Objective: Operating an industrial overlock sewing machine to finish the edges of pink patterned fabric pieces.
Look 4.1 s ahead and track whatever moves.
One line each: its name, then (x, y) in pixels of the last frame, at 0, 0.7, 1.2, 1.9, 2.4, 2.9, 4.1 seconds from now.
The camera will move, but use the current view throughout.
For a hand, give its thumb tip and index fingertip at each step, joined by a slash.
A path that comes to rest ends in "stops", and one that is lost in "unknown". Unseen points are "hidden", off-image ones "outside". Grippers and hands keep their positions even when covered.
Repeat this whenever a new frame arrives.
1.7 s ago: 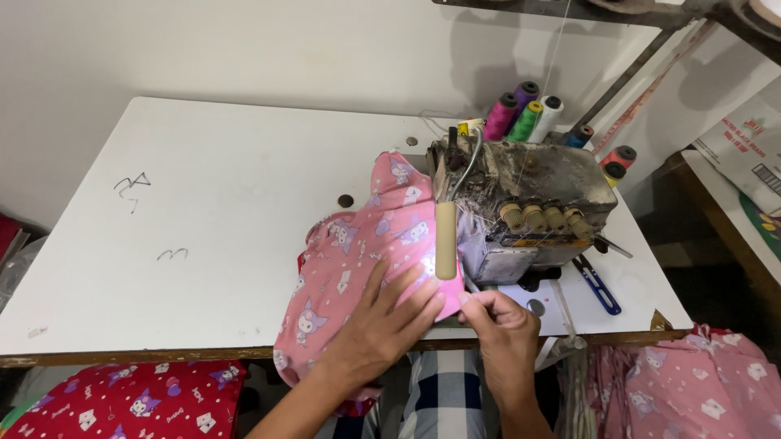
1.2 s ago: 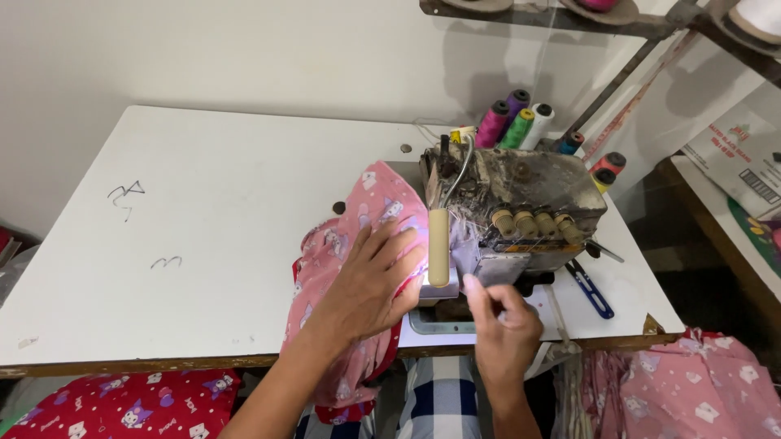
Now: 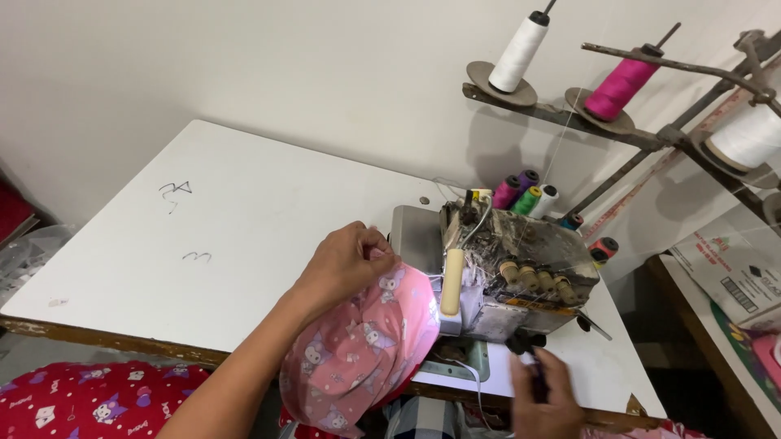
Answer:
pink patterned fabric piece with red layer: (364, 344) (359, 349) (347, 389) outside outside outside outside
blue thread snips: (537, 376) (469, 335) (579, 356) (583, 374) stops
left hand: (387, 260)/(380, 270) (396, 278)/(394, 284) (413, 357)/(412, 355) (371, 335)/(397, 316) (225, 366)/(261, 362) outside (329, 405)/(325, 402)
right hand: (518, 358)/(534, 348) (461, 328)/(467, 319) (569, 358)/(575, 356) outside outside outside (338, 412)/(338, 403)

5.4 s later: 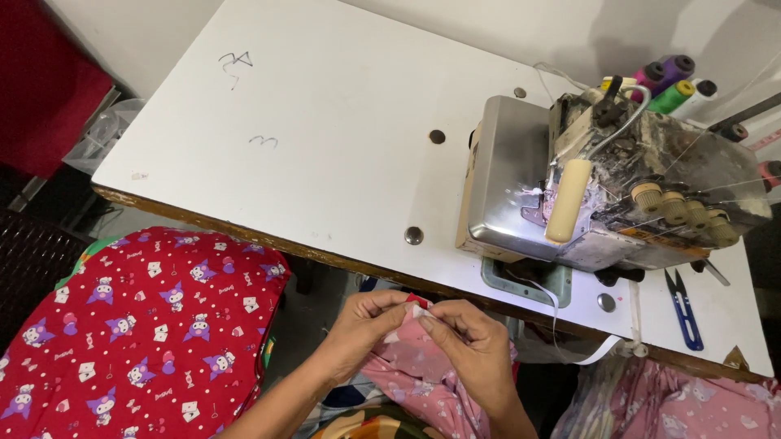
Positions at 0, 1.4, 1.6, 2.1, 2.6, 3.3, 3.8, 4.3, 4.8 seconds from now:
pink patterned fabric piece with red layer: (421, 372) (484, 420) outside hidden (477, 395) (475, 345) (473, 335) (464, 334) (460, 329)
left hand: (412, 307)/(425, 305) (481, 310)/(514, 309) (716, 303)/(751, 271) unknown
right hand: (424, 323)/(425, 317) (499, 402)/(521, 394) (534, 414)/(573, 375) unknown

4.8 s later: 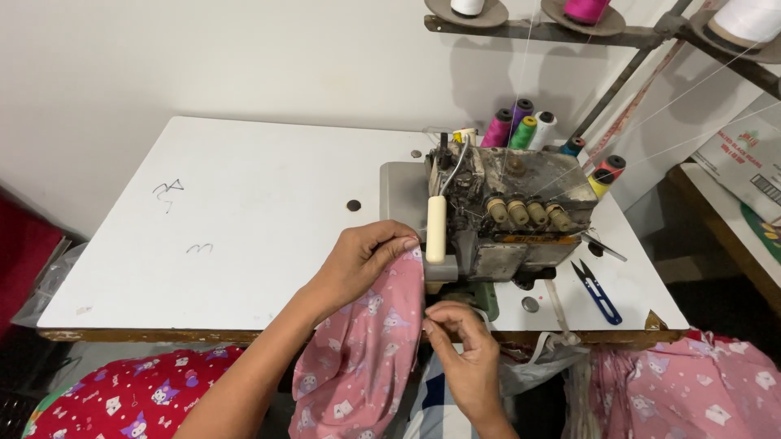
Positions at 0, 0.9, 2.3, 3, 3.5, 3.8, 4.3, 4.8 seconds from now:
pink patterned fabric piece with red layer: (361, 351) (367, 359) (378, 351) (389, 329) (410, 329) (410, 325) (403, 311) (410, 309)
left hand: (411, 244)/(419, 244) (410, 284)/(425, 271) (417, 270)/(428, 261) (433, 236)/(419, 242) (435, 245)/(429, 239) (437, 263)/(441, 247) (441, 251)/(438, 239) (442, 247)/(441, 228)
right hand: (428, 323)/(428, 319) (418, 329)/(425, 322) (431, 332)/(440, 335) (444, 310)/(443, 283) (443, 308)/(445, 252) (447, 312)/(449, 244) (446, 296)/(455, 232) (452, 295)/(461, 263)

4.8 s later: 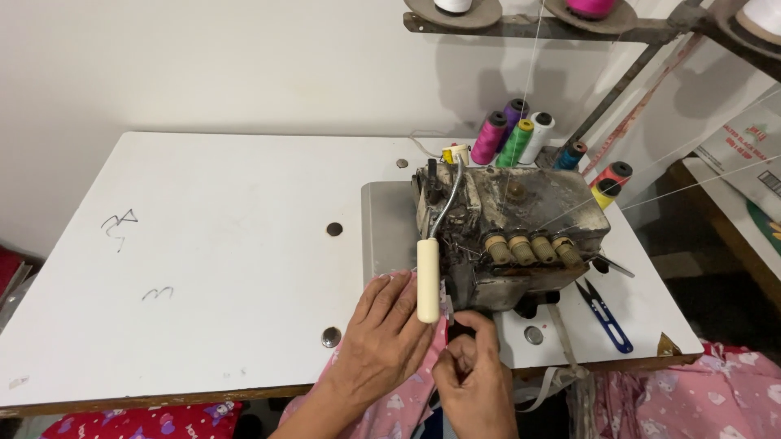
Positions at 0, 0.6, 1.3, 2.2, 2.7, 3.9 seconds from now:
pink patterned fabric piece with red layer: (397, 390) (388, 389) (377, 368) (396, 373) (395, 376) (385, 365)
left hand: (433, 321)/(430, 294) (433, 320)/(426, 299) (390, 198)/(401, 175) (473, 155)/(477, 153) (472, 155)/(476, 152) (375, 257)/(384, 228)
right hand: (447, 360)/(456, 319) (449, 360)/(454, 356) (449, 351)/(457, 353) (462, 355)/(467, 354) (462, 357)/(469, 354) (425, 353)/(457, 319)

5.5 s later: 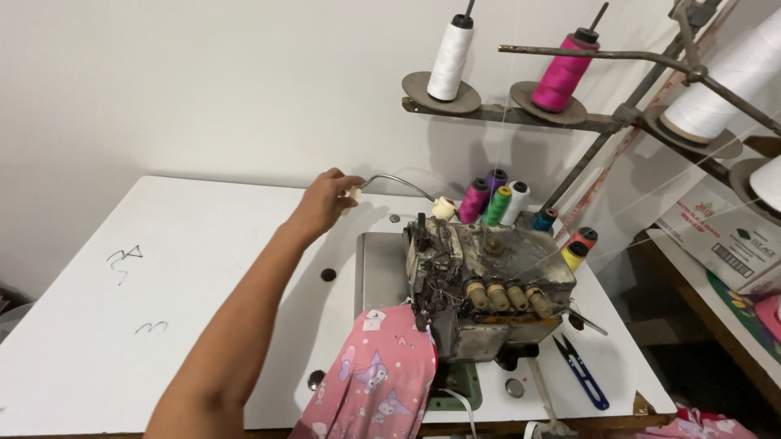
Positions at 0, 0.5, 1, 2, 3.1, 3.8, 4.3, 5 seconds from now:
pink patterned fabric piece with red layer: (376, 384) (376, 384) (376, 384) (360, 430) (355, 417) (356, 396) (351, 370) (356, 373)
cream gooseneck sewing lamp: (358, 191) (387, 220) stops
left hand: (351, 204)/(360, 184) (382, 224)/(391, 212) (356, 234)/(366, 210) outside outside/(310, 433) (306, 420)/(317, 399) (309, 367)/(317, 336) (359, 401)/(354, 384)

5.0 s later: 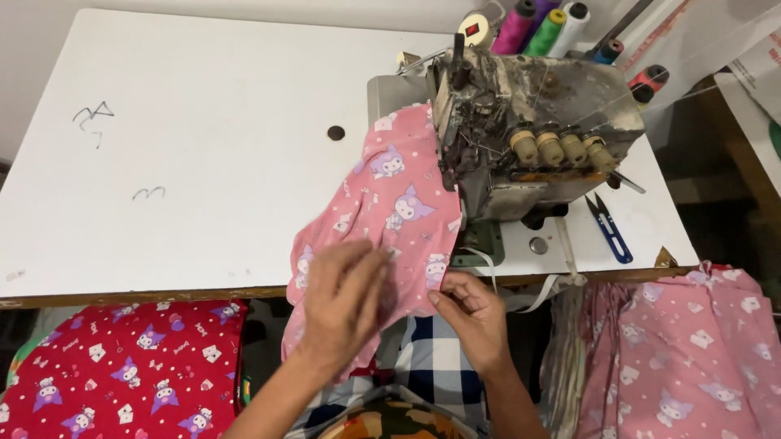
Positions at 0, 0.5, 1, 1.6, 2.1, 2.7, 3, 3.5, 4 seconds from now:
pink patterned fabric piece with red layer: (378, 238) (370, 255) (376, 246) (383, 235) (375, 246) (391, 264) (392, 263) (340, 239) (335, 247)
left hand: (386, 267)/(380, 251) (443, 357)/(436, 316) (413, 332)/(425, 322) (414, 347)/(414, 302) (349, 342)/(345, 348) (359, 355)/(340, 352) (326, 314)/(325, 330) (250, 141)/(159, 82) (428, 360)/(447, 344)
right hand: (430, 295)/(431, 288) (435, 321)/(435, 301) (445, 327)/(442, 319) (456, 303)/(463, 292) (441, 310)/(445, 298) (431, 315)/(437, 304) (439, 312)/(446, 298) (452, 310)/(459, 294) (455, 322)/(462, 307)

